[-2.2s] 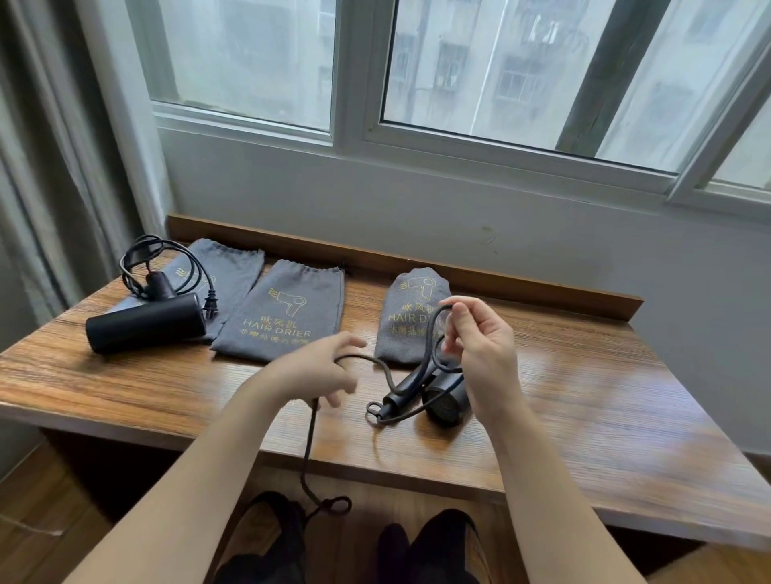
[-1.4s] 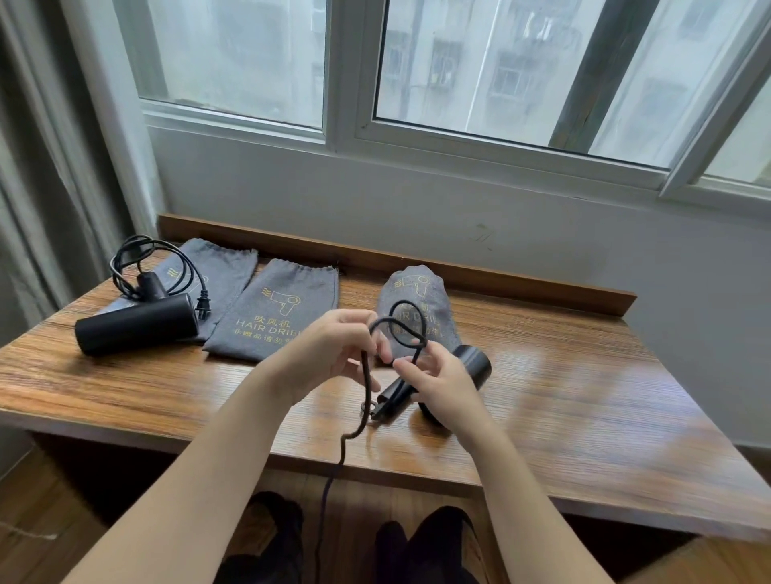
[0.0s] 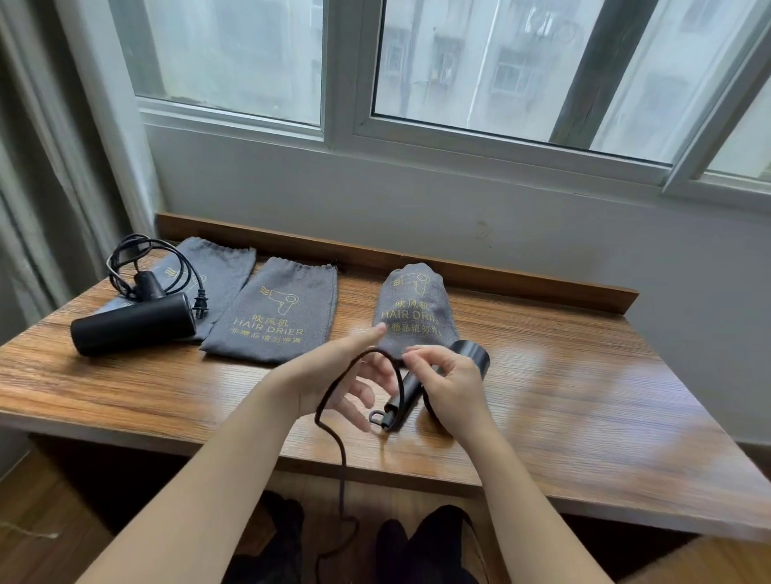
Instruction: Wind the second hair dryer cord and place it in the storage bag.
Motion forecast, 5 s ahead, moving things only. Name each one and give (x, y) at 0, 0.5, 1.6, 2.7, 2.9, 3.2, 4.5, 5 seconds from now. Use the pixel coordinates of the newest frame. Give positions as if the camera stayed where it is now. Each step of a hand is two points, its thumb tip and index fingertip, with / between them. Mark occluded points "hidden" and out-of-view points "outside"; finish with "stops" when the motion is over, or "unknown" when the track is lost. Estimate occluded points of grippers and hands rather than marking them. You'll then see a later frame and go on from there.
black folding hair dryer: (451, 371) (446, 377) (437, 334) (414, 344) (412, 335) (414, 323) (429, 312) (417, 322)
left hand: (394, 334)/(394, 375) (404, 407)/(389, 383) (360, 315)/(354, 304) (406, 326)/(375, 263) (390, 329)/(403, 296) (386, 331)/(392, 291) (394, 324)/(404, 326) (415, 302)/(402, 301)
right hand: (407, 357)/(402, 359) (431, 379)/(479, 360) (531, 335)/(443, 323) (431, 340)/(406, 311) (423, 342)/(414, 300) (414, 342)/(431, 296) (401, 350)/(454, 286) (402, 364)/(441, 298)

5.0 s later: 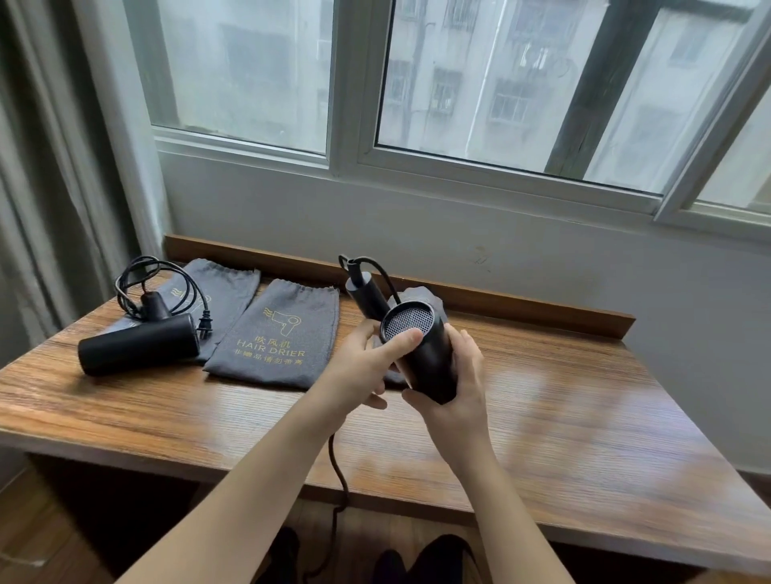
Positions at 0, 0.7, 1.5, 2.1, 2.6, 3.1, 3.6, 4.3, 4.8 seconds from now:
black folding hair dryer: (418, 347) (440, 339) (411, 352) (418, 346) (427, 334) (435, 343) (417, 384) (468, 344) (464, 334)
left hand: (417, 327)/(403, 326) (388, 349)/(375, 339) (424, 353)/(396, 313) (405, 373)/(394, 320) (395, 368)/(393, 315) (363, 385)/(357, 376) (366, 295)/(347, 279) (372, 339)/(372, 337) (387, 367)/(386, 360)
right hand: (403, 387)/(441, 323) (462, 350)/(445, 339) (394, 391)/(433, 329) (429, 335)/(464, 320) (410, 354)/(474, 309) (405, 382)/(481, 309) (426, 440)/(428, 325) (461, 388)/(467, 307) (432, 367)/(519, 298)

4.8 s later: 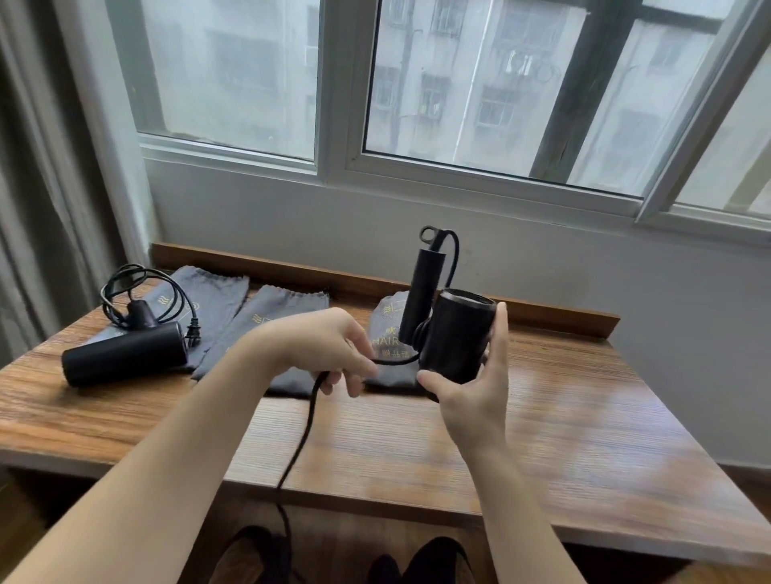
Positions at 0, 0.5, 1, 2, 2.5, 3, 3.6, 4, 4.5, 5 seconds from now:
black folding hair dryer: (451, 337) (422, 383) (467, 321) (430, 400) (458, 318) (453, 335) (450, 384) (469, 324) (457, 320) (419, 387)
left hand: (376, 371)/(375, 364) (348, 275)/(344, 279) (361, 315)/(351, 328) (367, 309)/(360, 291) (391, 347)/(391, 349) (361, 354)/(377, 344) (359, 316)/(363, 308) (388, 332)/(394, 338) (384, 381)/(396, 349) (358, 338)/(364, 325)
right hand: (420, 370)/(503, 301) (435, 435)/(430, 324) (455, 367)/(466, 288) (456, 437)/(419, 335) (452, 334)/(494, 293) (429, 365)/(481, 294) (471, 393)/(421, 328) (478, 334)/(498, 299) (427, 341)/(502, 299) (440, 415)/(422, 333)

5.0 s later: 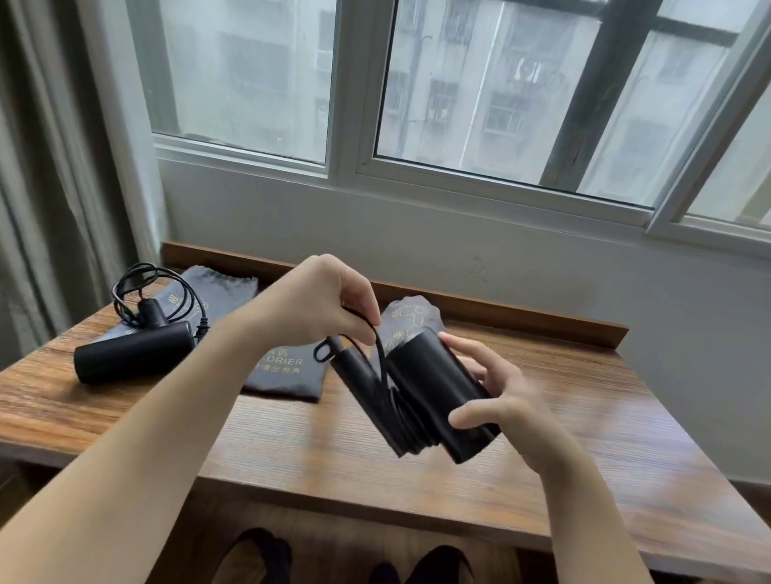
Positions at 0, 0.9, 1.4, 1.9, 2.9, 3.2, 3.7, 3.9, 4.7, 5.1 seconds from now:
black folding hair dryer: (431, 395) (467, 357) (456, 355) (448, 357) (439, 371) (447, 364) (423, 382) (410, 385) (389, 419) (383, 415)
left hand: (371, 343)/(378, 330) (370, 346)/(388, 340) (398, 325)/(404, 343) (410, 311)/(409, 302) (403, 315)/(411, 289) (415, 319)/(429, 324) (404, 352)/(401, 340) (397, 361)/(397, 338) (398, 393)/(398, 376) (379, 398)/(395, 382)
right hand: (452, 423)/(436, 340) (486, 379)/(490, 331) (459, 375)/(489, 324) (440, 381)/(482, 317) (451, 405)/(467, 328) (454, 394)/(474, 329) (398, 416)/(448, 340) (388, 426)/(431, 351) (373, 459)/(395, 377) (363, 438)/(394, 364)

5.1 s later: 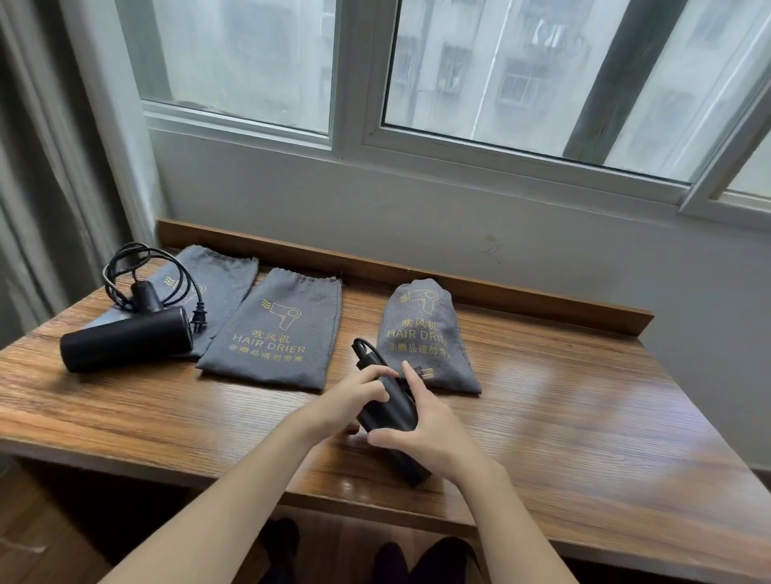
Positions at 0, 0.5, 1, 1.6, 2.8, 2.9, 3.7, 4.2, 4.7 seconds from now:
black folding hair dryer: (390, 413) (374, 414) (407, 424) (431, 438) (418, 454) (412, 447) (388, 423) (378, 443) (384, 444)
gray drawstring storage bag: (276, 329) (269, 326) (260, 407) (263, 420) (267, 409) (274, 408) (281, 407) (262, 410) (268, 408)
left hand: (385, 396)/(403, 376) (313, 390)/(297, 351) (230, 429)/(270, 374) (300, 434)/(343, 398) (344, 462)/(367, 378) (343, 422)/(366, 376) (342, 430)/(343, 415) (361, 403)/(352, 404) (380, 422)/(378, 417)
right hand: (368, 438)/(402, 357) (357, 452)/(390, 368) (395, 463)/(421, 381) (423, 479)/(440, 392) (424, 509)/(404, 402) (417, 497)/(404, 391) (375, 464)/(411, 367) (362, 493)/(386, 391) (352, 477)/(377, 420)

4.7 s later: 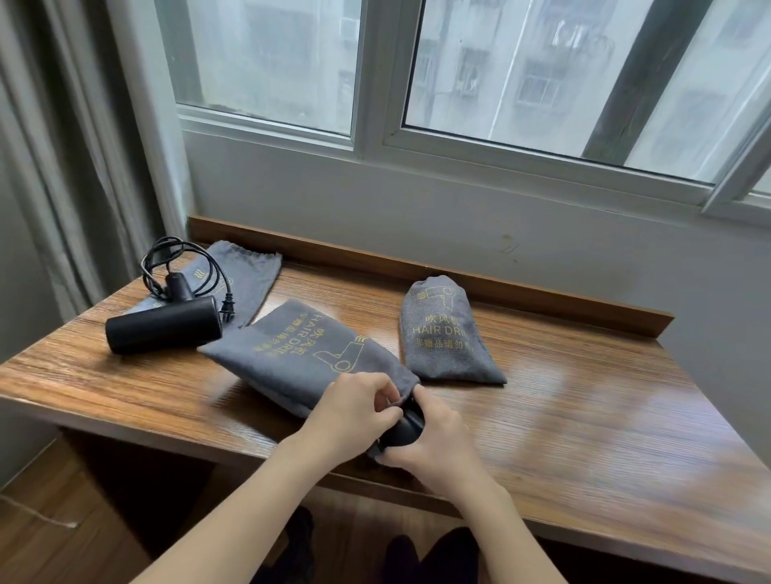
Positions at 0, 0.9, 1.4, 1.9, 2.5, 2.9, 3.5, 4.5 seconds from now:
black folding hair dryer: (402, 427) (402, 429) (395, 408) (384, 394) hidden hidden hidden hidden
gray drawstring storage bag: (313, 367) (325, 366) (313, 367) (316, 361) (347, 344) (353, 352) stops
left hand: (400, 406)/(398, 401) (412, 394)/(411, 395) (405, 405)/(386, 370) (390, 409)/(373, 342) (335, 402)/(344, 373) (317, 420)/(313, 386) (282, 419)/(280, 401) (320, 392)/(321, 407)
right hand: (373, 456)/(396, 405) (381, 456)/(408, 397) (410, 423)/(414, 374) (417, 381)/(411, 385) (386, 406)/(389, 406) (406, 417)/(405, 419) (425, 424)/(423, 434) (391, 408)/(388, 436)

